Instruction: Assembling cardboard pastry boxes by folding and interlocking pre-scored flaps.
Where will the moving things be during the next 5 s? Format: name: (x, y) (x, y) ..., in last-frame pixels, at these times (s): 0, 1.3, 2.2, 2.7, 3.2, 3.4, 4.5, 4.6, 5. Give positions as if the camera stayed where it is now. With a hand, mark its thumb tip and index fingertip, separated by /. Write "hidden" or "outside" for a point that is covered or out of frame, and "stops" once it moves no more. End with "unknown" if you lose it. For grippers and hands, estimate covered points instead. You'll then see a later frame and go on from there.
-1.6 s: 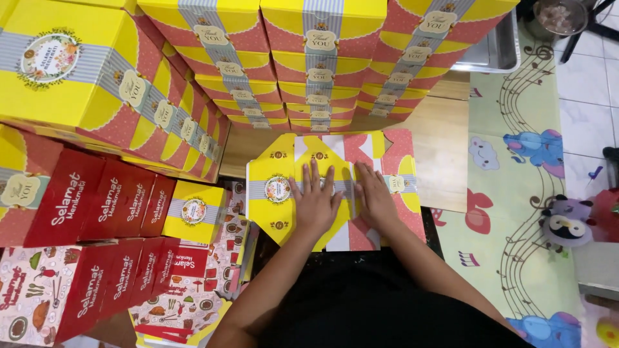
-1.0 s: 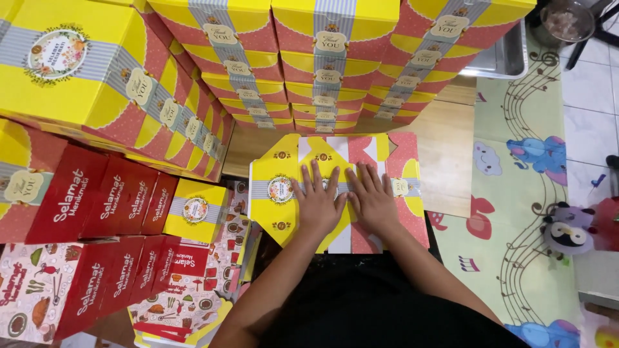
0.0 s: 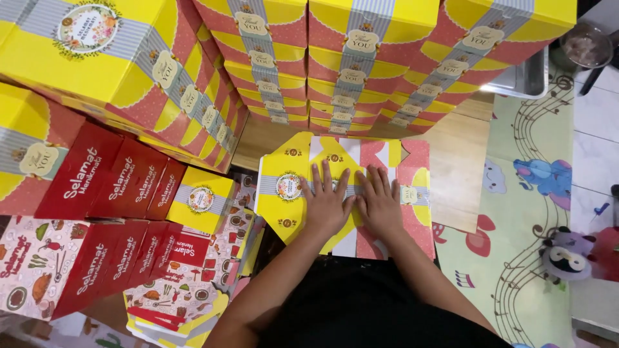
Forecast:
left hand: (353, 194)/(347, 170) (268, 201)/(236, 188) (299, 154)/(285, 133) (295, 170)/(297, 153) (314, 171)/(299, 149) (312, 169)/(299, 149) (315, 163)/(312, 145) (313, 160)/(313, 147) (317, 166)/(318, 163)
right hand: (359, 196)/(358, 174) (413, 216)/(403, 196) (392, 252)/(392, 217) (391, 253)/(392, 217) (363, 236)/(357, 209) (322, 247)/(312, 222) (310, 208)/(330, 161) (309, 210)/(335, 160) (309, 213)/(326, 168)

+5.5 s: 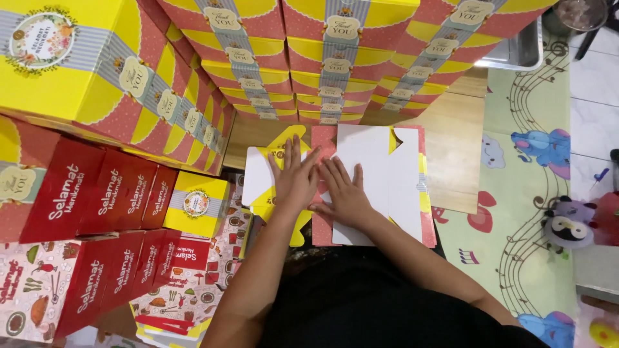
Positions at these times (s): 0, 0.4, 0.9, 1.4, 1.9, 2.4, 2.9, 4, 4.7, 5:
left hand: (315, 167)/(320, 150) (316, 168)/(318, 148) (316, 168)/(318, 148) (333, 169)/(330, 149) (334, 153)/(337, 154) (342, 172)/(353, 153) (365, 170)/(359, 154) (372, 178)/(373, 154) stops
right hand: (309, 206)/(319, 166) (352, 248)/(332, 203) (375, 208)/(365, 179) (344, 202)/(346, 174) (345, 204)/(357, 172) (340, 200)/(352, 166) (354, 232)/(358, 195) (389, 161)/(404, 140) (401, 166)/(400, 159) (400, 177)/(397, 159)

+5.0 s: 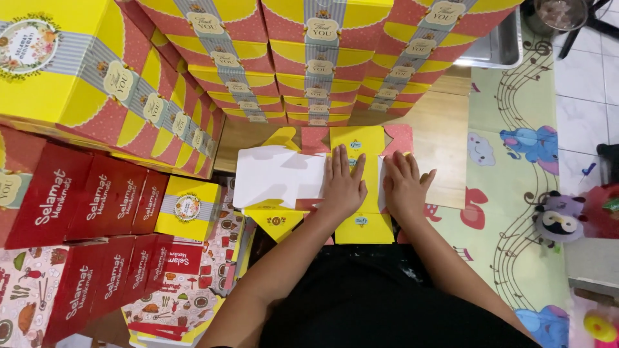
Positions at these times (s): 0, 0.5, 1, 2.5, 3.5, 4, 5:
yellow and pink cardboard pastry box: (325, 179) (323, 176) (318, 179) (322, 180) (306, 174) (300, 174) (312, 176)
left hand: (362, 179)/(363, 155) (364, 177)/(361, 153) (367, 180)/(360, 155) (325, 210)/(327, 205) (318, 202)/(323, 199) (330, 201)/(331, 194) (314, 221)/(317, 220)
right hand: (389, 178)/(385, 160) (385, 172)/(410, 157) (373, 174)/(377, 147) (373, 211)/(374, 211) (347, 194)/(349, 194) (344, 198)/(333, 180) (379, 189)/(369, 176)

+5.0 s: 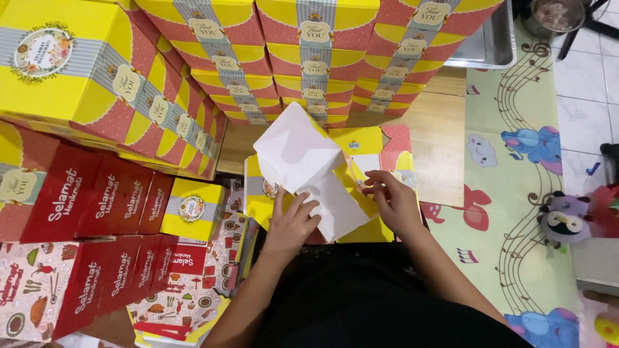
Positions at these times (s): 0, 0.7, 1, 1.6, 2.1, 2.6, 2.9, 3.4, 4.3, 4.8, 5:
yellow and pink cardboard pastry box: (311, 176) (325, 182) (345, 195) (350, 169) (351, 156) (349, 158) (347, 155) (346, 155) (348, 156) (352, 157) (355, 157)
left hand: (315, 220)/(317, 219) (314, 192)/(277, 174) (305, 197)/(310, 183) (296, 158)/(295, 134) (324, 195)/(323, 171) (308, 196)/(319, 189) (310, 192)/(315, 182) (302, 193)/(299, 188) (319, 191)/(316, 188) (324, 189)/(323, 188) (323, 191)/(328, 186)
right hand: (377, 188)/(367, 175) (373, 188)/(369, 168) (379, 182)/(401, 150) (407, 174)/(406, 167) (419, 170)/(408, 176) (436, 169)/(473, 157) (370, 188)/(377, 175) (338, 200)/(333, 194) (343, 189)/(335, 182) stops

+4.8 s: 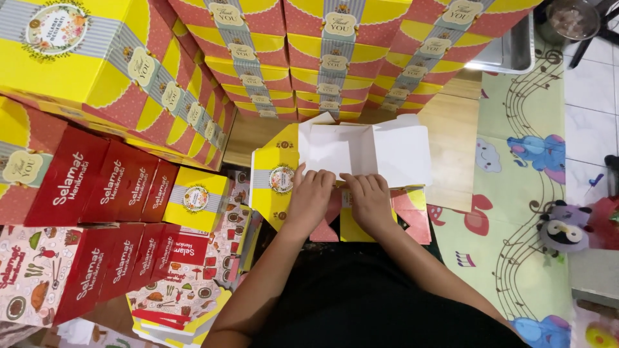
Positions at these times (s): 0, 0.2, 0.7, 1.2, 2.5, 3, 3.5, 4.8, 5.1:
yellow and pink cardboard pastry box: (363, 155) (365, 155) (370, 159) (370, 161) (362, 161) (363, 162) (365, 165) (370, 186) (369, 188)
left hand: (332, 186)/(332, 184) (332, 187)/(337, 183) (329, 188)/(332, 171) (311, 160)/(305, 149) (312, 182)/(318, 171) (324, 186)/(323, 172) (320, 176)/(315, 160) (330, 203)/(332, 179) (348, 189)/(327, 160)
right hand: (354, 187)/(341, 175) (354, 190)/(342, 175) (351, 196)/(341, 190) (371, 191)/(363, 204) (348, 188)/(326, 164) (343, 186)/(325, 164) (358, 213)/(349, 205) (390, 212)/(410, 192) (390, 215)/(404, 183)

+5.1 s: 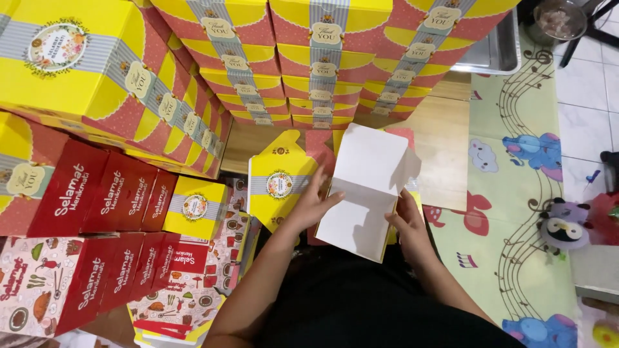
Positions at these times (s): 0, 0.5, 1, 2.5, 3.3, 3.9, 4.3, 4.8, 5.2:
yellow and pink cardboard pastry box: (365, 191) (337, 186) (331, 179) (330, 175) (329, 168) stops
left hand: (344, 193)/(322, 165) (305, 171)/(298, 143) (294, 166)/(296, 140) (306, 190)/(294, 154) (296, 185)/(296, 148) (294, 191)/(295, 156) (288, 197)/(302, 182) (297, 202)/(293, 185) (297, 196)/(299, 182)
right hand: (386, 217)/(399, 186) (364, 181)/(372, 150) (371, 151)/(366, 135) (348, 186)/(358, 151) (359, 180)/(356, 146) (363, 189)/(361, 153) (365, 192)/(351, 178) (360, 198)/(362, 184) (361, 193)/(356, 184)

